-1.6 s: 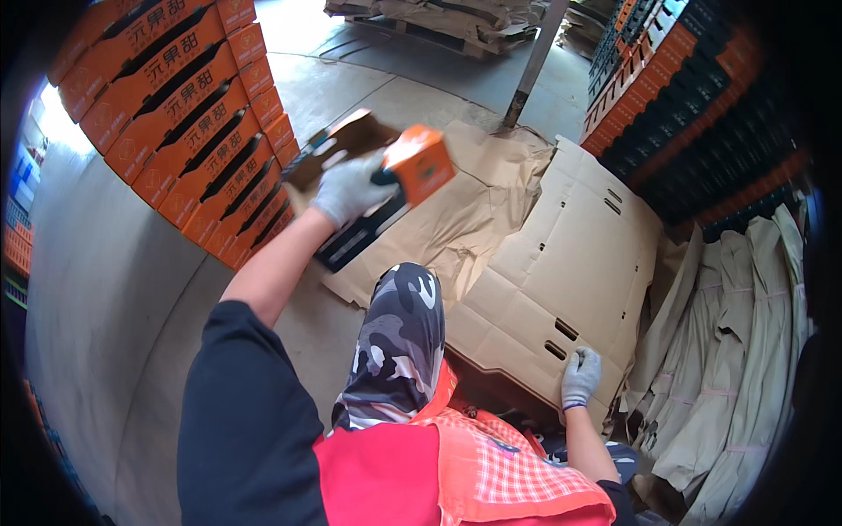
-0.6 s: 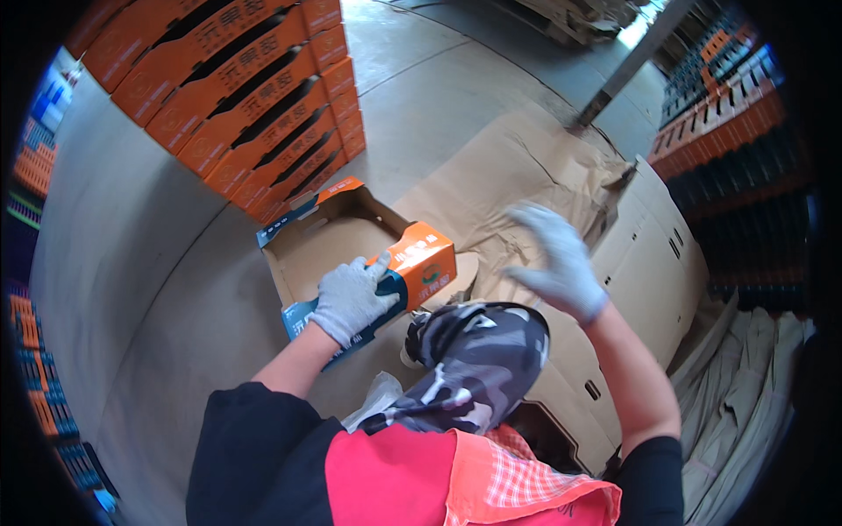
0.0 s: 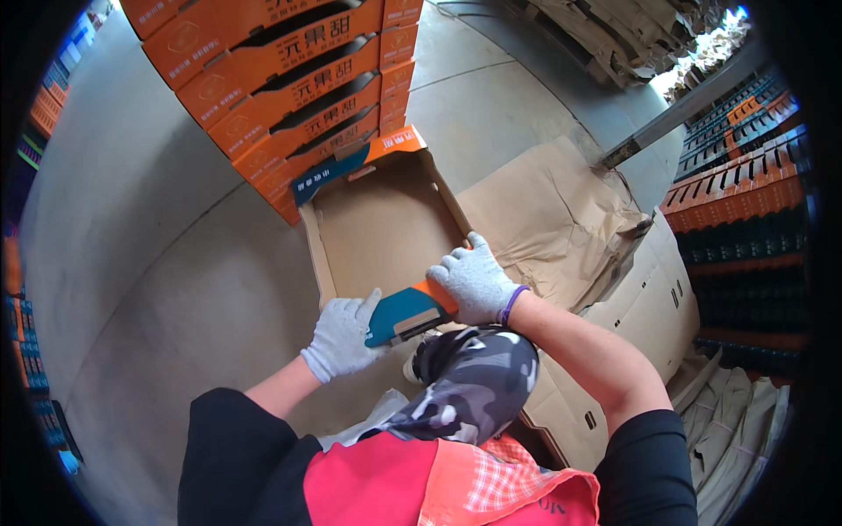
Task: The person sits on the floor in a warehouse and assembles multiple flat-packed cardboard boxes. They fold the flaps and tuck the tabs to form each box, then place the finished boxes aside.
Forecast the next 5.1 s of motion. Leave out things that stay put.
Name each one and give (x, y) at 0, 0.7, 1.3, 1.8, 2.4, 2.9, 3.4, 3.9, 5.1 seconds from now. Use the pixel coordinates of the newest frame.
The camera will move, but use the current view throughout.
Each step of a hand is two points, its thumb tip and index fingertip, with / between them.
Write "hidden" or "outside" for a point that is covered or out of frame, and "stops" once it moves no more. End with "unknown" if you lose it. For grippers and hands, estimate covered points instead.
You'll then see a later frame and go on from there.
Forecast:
orange and teal cardboard box: (384, 237) (335, 158) (354, 245) (363, 240) stops
orange and teal cardboard box: (631, 329) (631, 329) (631, 329) (630, 355) (629, 381) (634, 391) (633, 433) (615, 412) (647, 418)
left hand: (385, 352)/(371, 294) (331, 233)/(320, 201) (355, 304)/(347, 261) (591, 287)/(560, 257) (582, 304)/(578, 293) (570, 307)/(597, 295) (572, 394)/(564, 383) (540, 386)/(557, 358) (637, 460)/(667, 397)
right hand: (451, 305)/(433, 282) (434, 242)/(428, 205) (515, 364)/(523, 345) (631, 400)/(642, 408) (620, 426)/(615, 418) (625, 433)/(640, 422) (610, 457)/(622, 452) (569, 455)/(587, 437) (702, 415)/(714, 407)

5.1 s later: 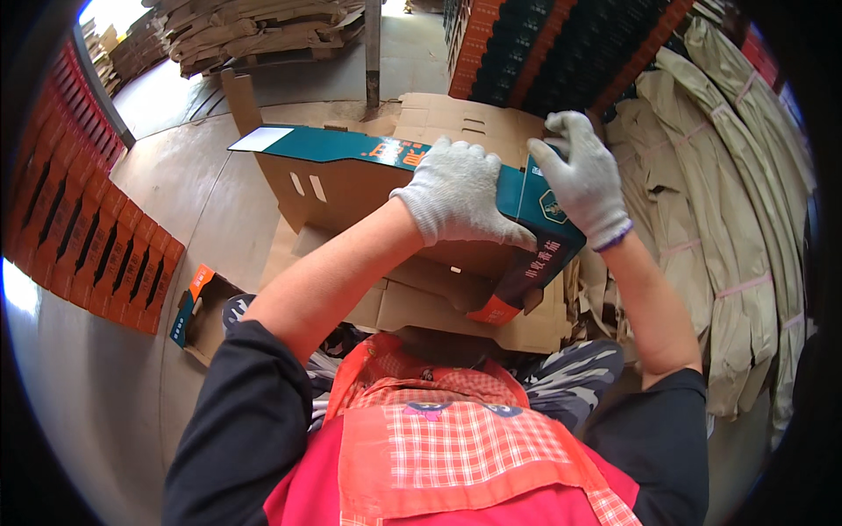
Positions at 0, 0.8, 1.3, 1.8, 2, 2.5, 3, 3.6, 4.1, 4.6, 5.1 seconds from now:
orange and teal cardboard box: (395, 217) (389, 237) (451, 205) (558, 184) (545, 184) (517, 177) (446, 142) (480, 214) (455, 287) (458, 234) (486, 178)
left hand: (523, 257)/(481, 182) (457, 141)/(442, 97) (413, 341)/(400, 230) (576, 344)/(609, 264) (578, 343)/(559, 235) (561, 357)/(546, 256) (488, 370)/(508, 328) (406, 244)/(403, 235) (351, 418)/(395, 375) (370, 255)/(370, 237) (450, 293)/(463, 285)
right hand: (537, 146)/(550, 125) (458, 196)/(453, 163) (530, 245)/(521, 245) (613, 245)/(615, 213) (568, 280)/(585, 267) (507, 218)/(509, 191) (510, 190)/(507, 184) (511, 275)/(521, 245) (521, 420)/(495, 388) (522, 267)/(525, 252) (556, 203)/(545, 146)

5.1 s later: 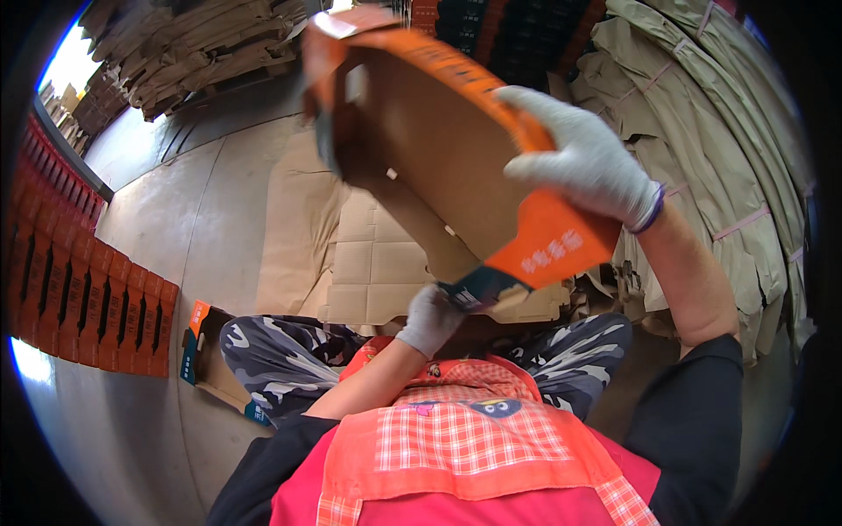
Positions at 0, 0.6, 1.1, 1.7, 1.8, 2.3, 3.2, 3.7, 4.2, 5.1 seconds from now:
orange and teal cardboard box: (216, 358) (216, 358) (216, 358) (216, 358) (216, 358) (216, 358) (216, 358) (213, 359) (230, 369) hidden
orange and teal cardboard box: (441, 164) (368, 235) (368, 233) (415, 188) (421, 188) (517, 159) (461, 156) (345, 205) (199, 283) (213, 331)
left hand: (438, 285)/(451, 275) (492, 241)/(437, 170) (497, 248)/(452, 170) (309, 335)/(283, 238) (374, 344)/(339, 224) (587, 275)/(598, 191) (500, 274)/(455, 173) (263, 345)/(235, 331) (300, 386)/(279, 365) (321, 355)/(312, 349)
right hand: (520, 175)/(499, 117) (503, 123)/(511, 111) (460, 141)/(476, 148) (529, 143)/(509, 146) (516, 190)/(507, 193) (598, 170)/(590, 150) (483, 111)/(459, 101) (392, 278)/(382, 232) (285, 294)/(249, 285) (285, 327)/(266, 334)

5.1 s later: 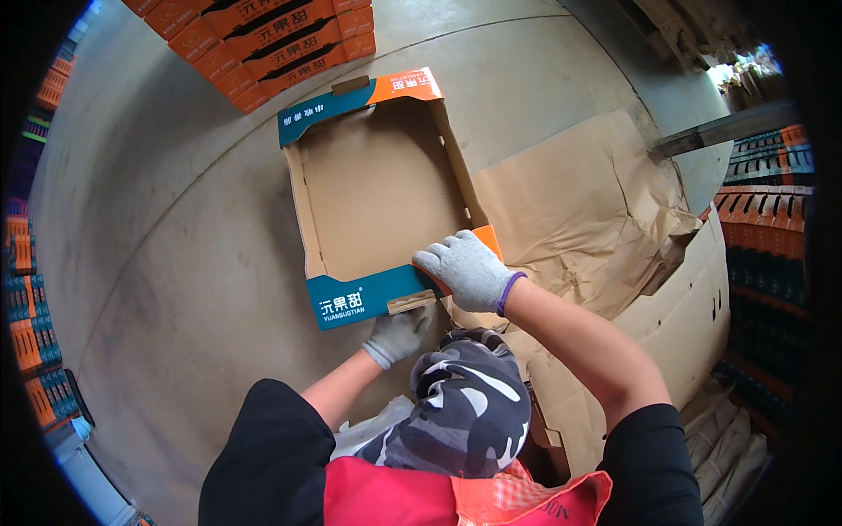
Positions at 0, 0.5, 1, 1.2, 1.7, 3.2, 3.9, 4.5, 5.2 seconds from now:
orange and teal cardboard box: (379, 197) (385, 194) (405, 188) stops
orange and teal cardboard box: (651, 335) (651, 335) (651, 335) (649, 356) (642, 373) (637, 399) (598, 453) (649, 418) (674, 451)
left hand: (427, 320)/(426, 300) (441, 336)/(446, 315) (591, 319)/(597, 279) (636, 310)/(614, 252) (631, 310)/(607, 272) (580, 338)/(604, 344) (504, 498)/(499, 477) (602, 396)/(608, 360) outside/(692, 480)
right hand: (447, 283)/(421, 262) (431, 271)/(415, 257) (627, 385)/(638, 374) (644, 426)/(658, 433) (651, 439)/(649, 443) (608, 481)/(614, 471) outside/(524, 520) (641, 485)/(656, 457) unknown

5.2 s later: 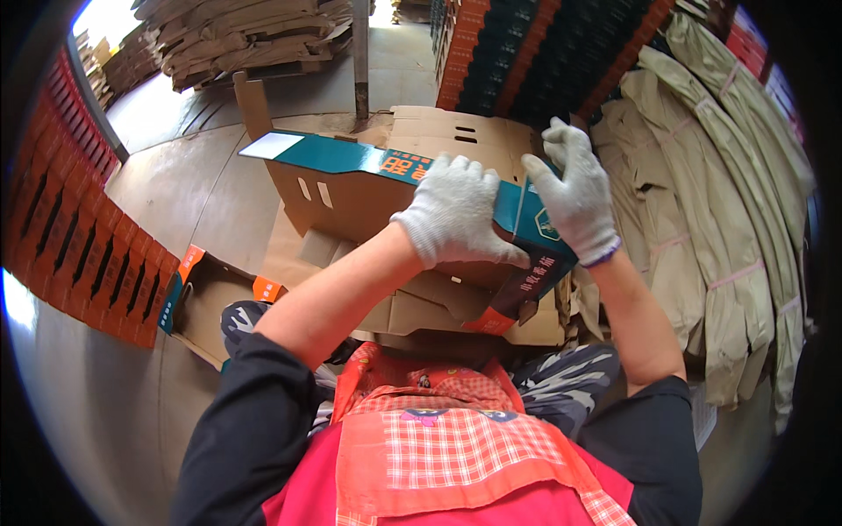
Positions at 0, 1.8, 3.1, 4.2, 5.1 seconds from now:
orange and teal cardboard box: (395, 217) (527, 195) (419, 147) (442, 301) (462, 196)
left hand: (517, 272)/(481, 192) (559, 326)/(571, 240) (485, 349)/(500, 311) (358, 420)/(398, 392) (463, 312)/(471, 305)
right hand: (532, 158)/(547, 138) (618, 212)/(601, 210) (475, 198)/(474, 195) (515, 422)/(491, 402) (543, 221)/(528, 153)

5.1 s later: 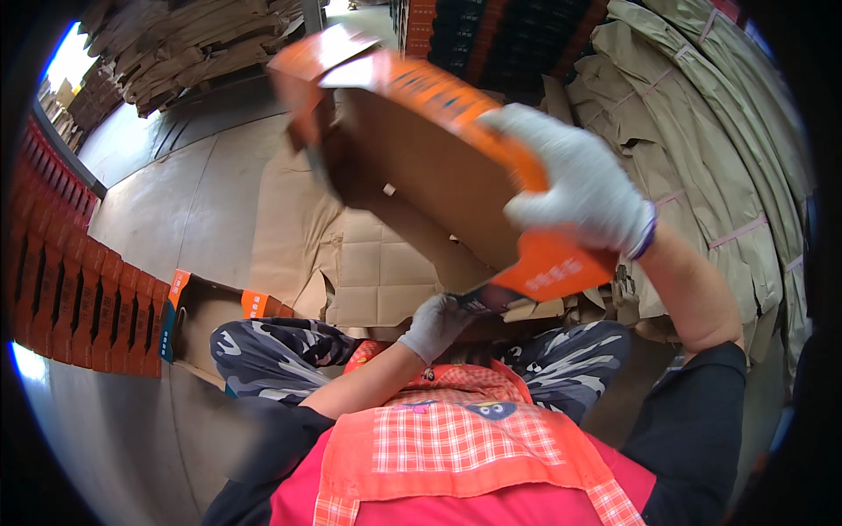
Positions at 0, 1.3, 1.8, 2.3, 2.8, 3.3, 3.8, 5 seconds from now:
orange and teal cardboard box: (434, 178) (343, 251) (424, 211) (510, 177) (479, 180) (368, 195) (205, 247) (188, 308)
left hand: (455, 298)/(464, 289) (428, 170)/(395, 110) (392, 355)/(343, 248) (587, 305)/(584, 202) (580, 330)/(543, 240) (334, 259)/(325, 215) (299, 350)/(268, 341) (289, 247)/(277, 224)
right hand: (524, 199)/(498, 122) (416, 228)/(421, 187) (517, 206)/(514, 212) (565, 220)/(566, 188) (496, 250)/(488, 237) (403, 262)/(397, 189) (294, 281)/(253, 250) (417, 210)/(420, 191)

